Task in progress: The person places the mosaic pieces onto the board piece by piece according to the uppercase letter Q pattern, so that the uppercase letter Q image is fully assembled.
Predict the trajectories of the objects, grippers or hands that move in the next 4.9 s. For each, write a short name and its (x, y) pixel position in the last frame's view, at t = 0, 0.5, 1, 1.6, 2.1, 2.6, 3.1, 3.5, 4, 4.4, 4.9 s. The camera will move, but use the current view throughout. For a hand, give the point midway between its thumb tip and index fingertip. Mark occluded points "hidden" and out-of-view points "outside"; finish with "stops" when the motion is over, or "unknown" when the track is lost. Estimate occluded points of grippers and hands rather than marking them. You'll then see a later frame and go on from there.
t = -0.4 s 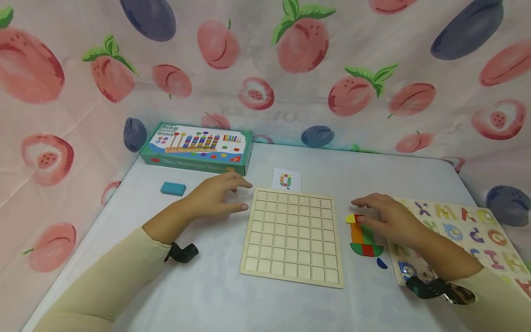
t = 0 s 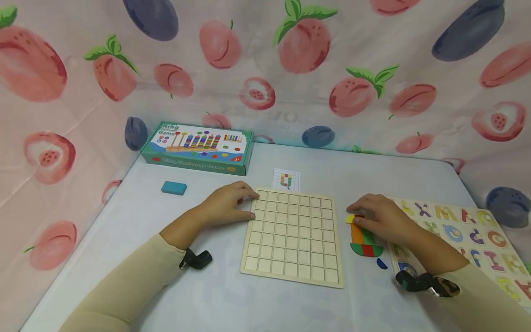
yellow quarter-circle mosaic piece: (350, 219) (350, 218) (350, 219) (340, 210) (319, 201) (300, 199) (283, 204) stops
right hand: (351, 215) (350, 218) (350, 219) (343, 207) (322, 198) (302, 197) (285, 202) (283, 204) (282, 205) (284, 205) (303, 202)

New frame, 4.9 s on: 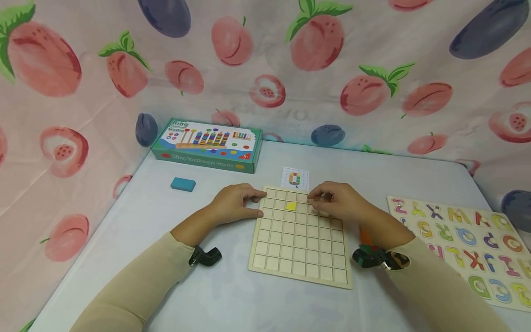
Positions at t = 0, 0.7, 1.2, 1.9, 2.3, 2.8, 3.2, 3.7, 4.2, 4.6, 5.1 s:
red square mosaic piece: (369, 219) (369, 219) (369, 219) (371, 219) (369, 219) (359, 211) (341, 204) (312, 204) (302, 206) stops
right hand: (312, 201) (350, 208) (367, 214) (369, 219) (368, 216) (359, 206) (343, 200) (314, 200) (303, 202) stops

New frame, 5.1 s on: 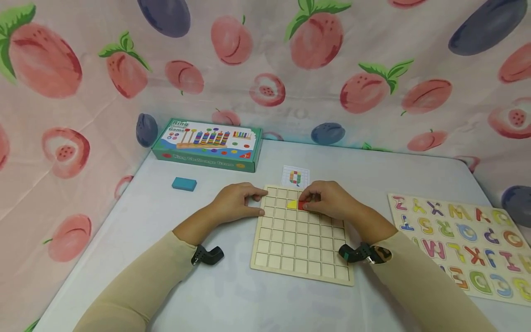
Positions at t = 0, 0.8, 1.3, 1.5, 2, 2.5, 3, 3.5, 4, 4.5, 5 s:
yellow quarter-circle mosaic piece: (380, 219) (380, 219) (380, 219) (380, 219) (380, 219) (380, 219) (380, 219) (380, 219) (381, 217) (370, 208) (347, 204)
right hand: (304, 204) (313, 200) (338, 205) (346, 208) (366, 211) (379, 217) (377, 217) (378, 217) (379, 215) (370, 206) (347, 202)

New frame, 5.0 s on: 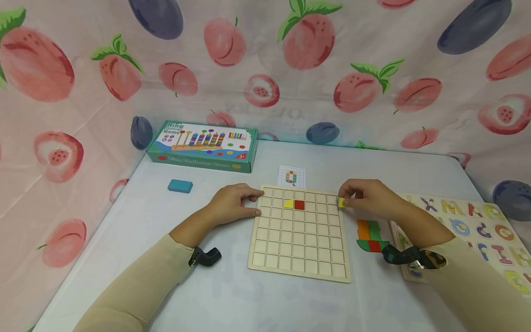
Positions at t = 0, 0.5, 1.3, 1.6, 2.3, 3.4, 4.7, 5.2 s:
yellow quarter-circle mosaic piece: (342, 202) (322, 203) (309, 206) stops
right hand: (343, 200) (322, 201) (309, 203) (309, 204) (310, 203) (341, 208) (373, 225) (374, 224)

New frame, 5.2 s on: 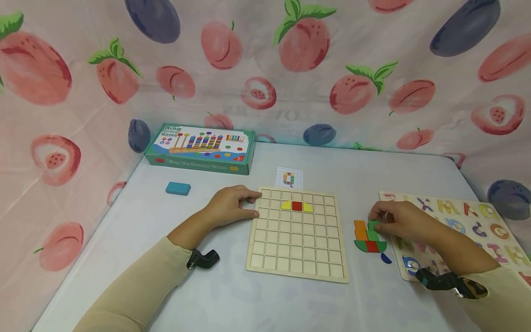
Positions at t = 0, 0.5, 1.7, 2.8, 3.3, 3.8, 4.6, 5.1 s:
light green square mosaic piece: (373, 225) (371, 222) (328, 212) (308, 217) stops
right hand: (371, 224) (373, 219) (331, 208) (310, 214) (310, 215) (327, 216) (368, 228) (371, 234)

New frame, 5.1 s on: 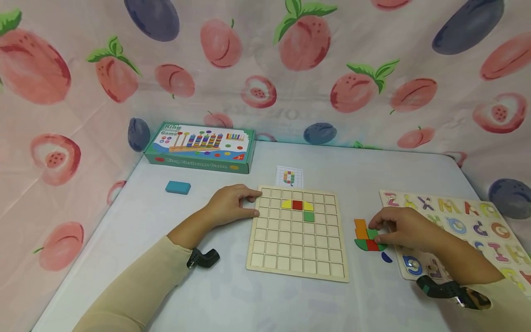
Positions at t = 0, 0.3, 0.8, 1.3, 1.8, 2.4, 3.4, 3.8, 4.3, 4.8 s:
light green square mosaic piece: (373, 234) (374, 233) (374, 231) (359, 226) (330, 222) (310, 223) (308, 227) stops
right hand: (371, 234) (372, 234) (374, 230) (360, 223) (333, 220) (312, 222) (310, 227) (311, 227) (330, 221) (347, 223)

